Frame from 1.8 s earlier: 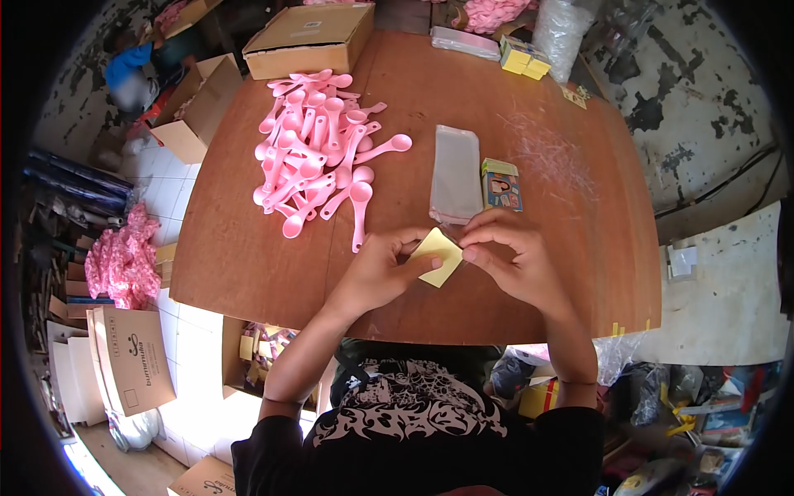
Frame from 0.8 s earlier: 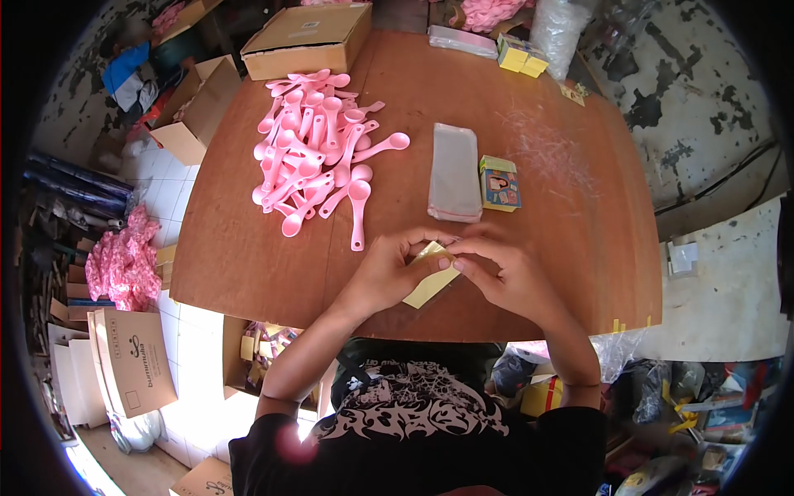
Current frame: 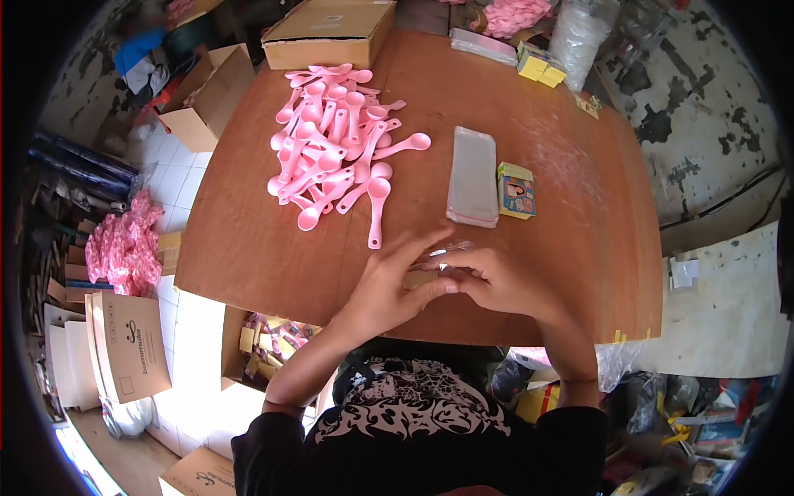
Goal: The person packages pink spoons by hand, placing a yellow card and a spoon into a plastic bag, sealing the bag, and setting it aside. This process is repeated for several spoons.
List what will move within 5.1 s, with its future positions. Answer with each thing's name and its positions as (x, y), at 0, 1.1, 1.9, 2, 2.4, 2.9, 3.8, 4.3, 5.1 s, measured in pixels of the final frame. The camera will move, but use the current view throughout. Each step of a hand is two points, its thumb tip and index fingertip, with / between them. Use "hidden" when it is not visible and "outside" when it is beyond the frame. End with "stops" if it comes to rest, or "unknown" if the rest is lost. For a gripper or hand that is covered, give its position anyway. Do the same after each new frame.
yellow card: (419, 280) (399, 304) (412, 276) (433, 229) (434, 240) (438, 303) (436, 286) (456, 274) (449, 289)
clear plastic bag: (431, 264) (415, 265) (415, 244) (449, 207) (429, 223) (448, 281) (450, 260) (454, 257) (450, 273)
pink spoon: (377, 210) (454, 178) (424, 239) (453, 206) (419, 225) hidden hidden (439, 244) (435, 253)
left hand: (448, 272)/(450, 237) (412, 291)/(409, 264) (427, 280)/(408, 226) (421, 271)/(392, 211) (426, 236)/(407, 186) (441, 268)/(451, 242) (434, 258)/(431, 247) (453, 261)/(451, 230) (426, 236)/(435, 223)
right hand: (448, 273)/(439, 262) (447, 184)/(481, 120) (443, 214)/(436, 204) (491, 184)/(487, 173) (460, 230)/(445, 215) (469, 253)/(470, 236) (571, 189)/(596, 169) (469, 239)/(469, 236) (474, 239)/(469, 228)

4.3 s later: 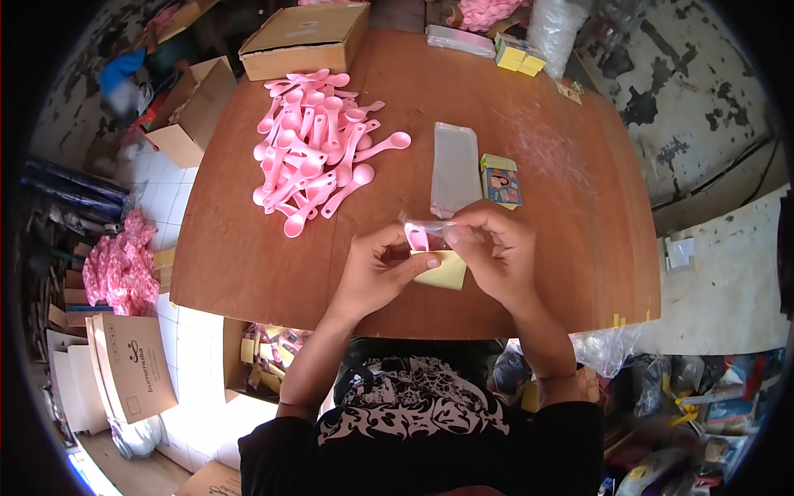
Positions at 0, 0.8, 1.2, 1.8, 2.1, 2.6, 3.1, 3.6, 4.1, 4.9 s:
yellow card: (439, 269) (435, 285) (434, 299) (428, 299) (330, 378) hidden hidden hidden hidden hidden
clear plastic bag: (435, 252) (434, 269) (435, 282) (429, 280) (339, 368) hidden hidden hidden hidden hidden
pink spoon: (418, 241) (416, 250) (417, 253) (417, 250) (330, 358) hidden hidden hidden hidden hidden
clear plastic bag: hidden hidden hidden hidden hidden (454, 173) (457, 170) (457, 168) (423, 253) (430, 248)
yellow card: hidden hidden hidden hidden hidden hidden hidden hidden (499, 182) (474, 197)
left hand: (436, 256)/(432, 226) (407, 233)/(415, 220) (400, 239)/(413, 228) (413, 259)/(413, 239) (327, 363)/(333, 344) (348, 386)/(362, 369) (433, 227)/(446, 205) (433, 230)/(450, 197) (422, 238)/(419, 217) (430, 248)/(438, 245)
right hand: (448, 233)/(448, 230) (455, 233)/(450, 223) (464, 242)/(453, 239) (447, 268)/(449, 246) (451, 232)/(448, 223) (465, 196)/(466, 190) (470, 192)/(465, 190) (475, 172)/(475, 169) (504, 197)/(504, 188) (520, 181)/(513, 174)

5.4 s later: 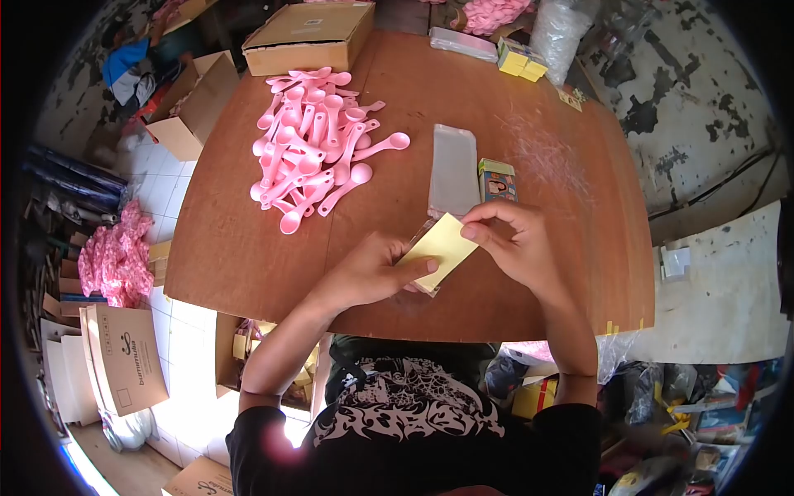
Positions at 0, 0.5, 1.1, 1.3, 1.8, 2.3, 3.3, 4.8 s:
pink spoon: (345, 188) (345, 188) (345, 188) (337, 194) (366, 200) (422, 195) (411, 246) (432, 249)
clear plastic bag: (429, 262) (413, 288) (358, 263) (330, 273) (344, 263) (393, 255) (408, 234) (427, 250)
yellow card: (439, 252) (413, 291) (352, 289) (324, 310) (336, 299) (378, 290) hidden (420, 272)
left hand: (435, 260)/(433, 270) (432, 251)/(440, 245) (368, 269)/(367, 223) (334, 281)/(326, 247) (348, 273)/(335, 232) (400, 271)/(388, 216) (399, 230)/(394, 190) (410, 224)/(420, 196)
right hand: (465, 225)/(467, 219) (442, 273)/(430, 260) (392, 212)/(376, 207) (350, 196)/(343, 186) (373, 205)/(364, 191) (435, 169)/(449, 140) (418, 219)/(408, 206) (487, 230)/(486, 190)

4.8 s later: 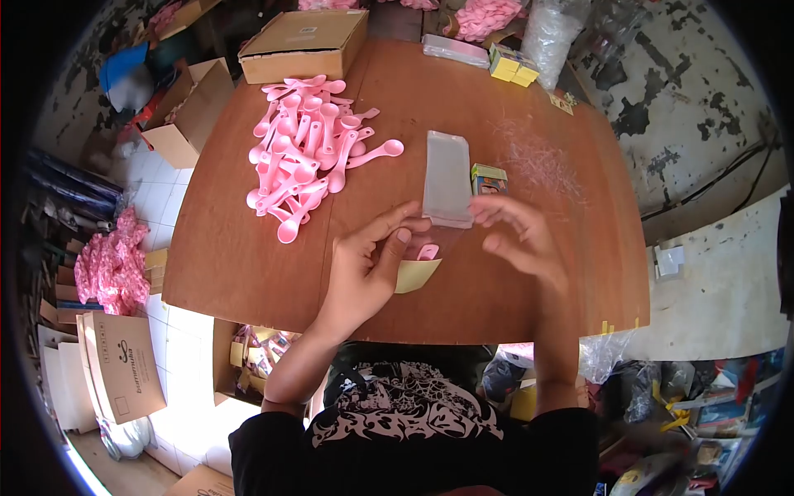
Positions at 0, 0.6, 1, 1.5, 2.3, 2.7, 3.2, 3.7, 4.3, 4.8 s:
clear plastic bag: (422, 254) (407, 266) (404, 277) (404, 276) hidden hidden hidden hidden hidden hidden
yellow card: (416, 275) (404, 282) (403, 287) (403, 285) hidden hidden hidden hidden hidden hidden
clear plastic bag: hidden hidden hidden hidden (446, 179) (447, 200) (427, 281) (396, 257) (386, 270) (393, 283)
yellow card: hidden hidden hidden hidden hidden hidden (489, 189) (496, 188) (436, 233) (434, 216)
left hand: (404, 229)/(415, 202) (393, 244)/(398, 232) (378, 245)/(395, 235) (379, 251)/(394, 246) (266, 372)/(263, 355) (372, 338)/(377, 315) (405, 304)/(393, 301) (405, 268)/(375, 205) (408, 275)/(381, 207) (410, 273)/(380, 210)
right hand: (480, 233)/(478, 195) (430, 245)/(425, 236) (435, 248)/(427, 243) (434, 255)/(424, 248) (453, 207)/(453, 201) (455, 211)/(455, 212) (496, 208)/(495, 193) (519, 193)/(519, 187) (467, 209)/(462, 210) (473, 196)/(466, 194)

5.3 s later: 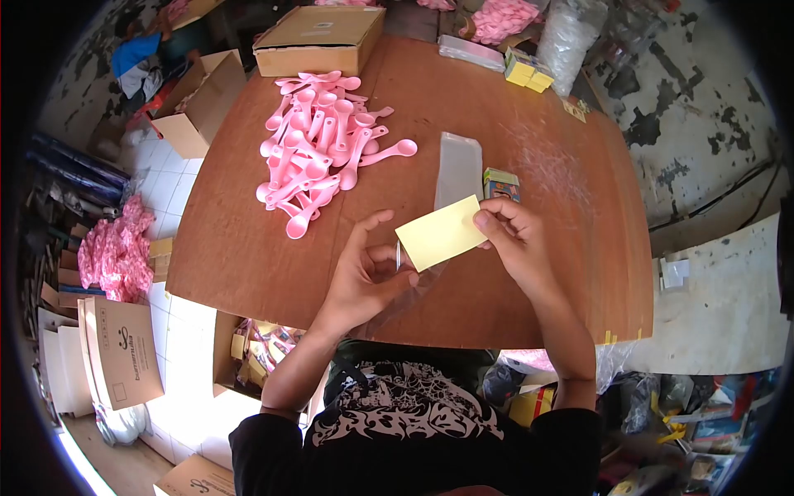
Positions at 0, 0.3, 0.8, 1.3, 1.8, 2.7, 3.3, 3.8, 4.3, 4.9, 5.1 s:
pink spoon: (390, 153) (390, 153) (390, 153) (390, 153) (390, 153) (383, 154) (425, 194) (418, 213) (397, 266) (410, 286) (419, 305)
clear plastic bag: (399, 285) (399, 289) (392, 289) (411, 283) (412, 287) (357, 272) (398, 273) (401, 273) (393, 272) (408, 286) (418, 302)
yellow card: (442, 233) (445, 238) (436, 246) (421, 273) (411, 290) (351, 308) (388, 307) (389, 318) (389, 307) (395, 303) (397, 302)
left hand: (416, 275)/(390, 210) (413, 277)/(394, 214) (406, 270)/(386, 213) (419, 270)/(414, 224) (422, 261)/(430, 244) (369, 276)/(357, 241) (409, 288)/(405, 240) (413, 283)/(408, 246) (383, 248)/(400, 240) (391, 279)/(396, 273) (399, 294)/(413, 277)
right hand: (478, 211)/(470, 212) (482, 215)/(474, 215) (471, 224)/(467, 224) (443, 252)/(441, 243) (437, 283)/(425, 269) (408, 151)/(407, 147) (424, 187)/(436, 135) (421, 196)/(433, 157) (410, 237)/(414, 216) (433, 265)/(432, 252) (443, 266)/(442, 263)

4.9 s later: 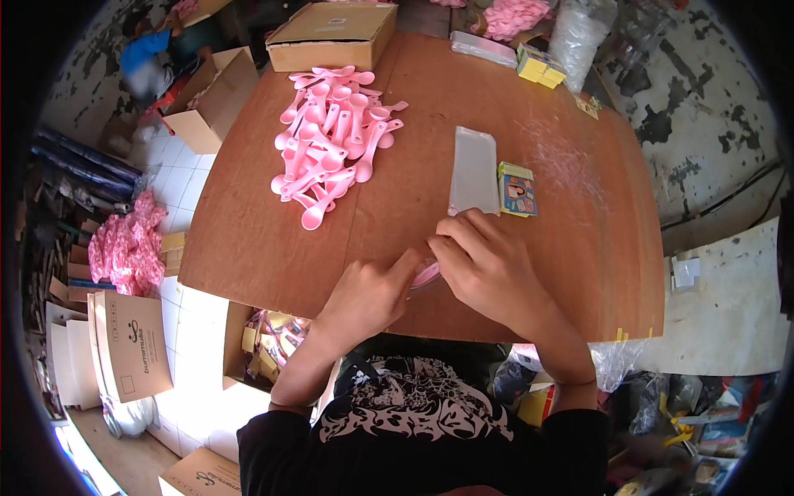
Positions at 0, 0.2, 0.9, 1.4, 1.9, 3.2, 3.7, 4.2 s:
pink spoon: (426, 275) (436, 294) (433, 256) (441, 247) (432, 253) (417, 257) (371, 332) hidden
clear plastic bag: (424, 275) (433, 291) (428, 255) (436, 242) (425, 248) (407, 273) (355, 347) hidden
yellow card: (411, 292) (413, 291) (421, 286) (421, 283) (420, 281) (403, 286) (352, 358) hidden
left hand: (407, 269)/(412, 262) (414, 284)/(428, 267) (401, 239)/(409, 234) (449, 276)/(431, 206) (430, 272)/(422, 236) (387, 250)/(396, 243) (345, 351)/(347, 322) (274, 349)/(262, 338)
right hand: (449, 254)/(448, 242) (459, 256)/(458, 252) (546, 169)/(549, 155) (455, 230)/(457, 225) (445, 234)/(439, 228) (430, 261)/(424, 250) (404, 345)/(400, 335) (436, 462)/(408, 453)

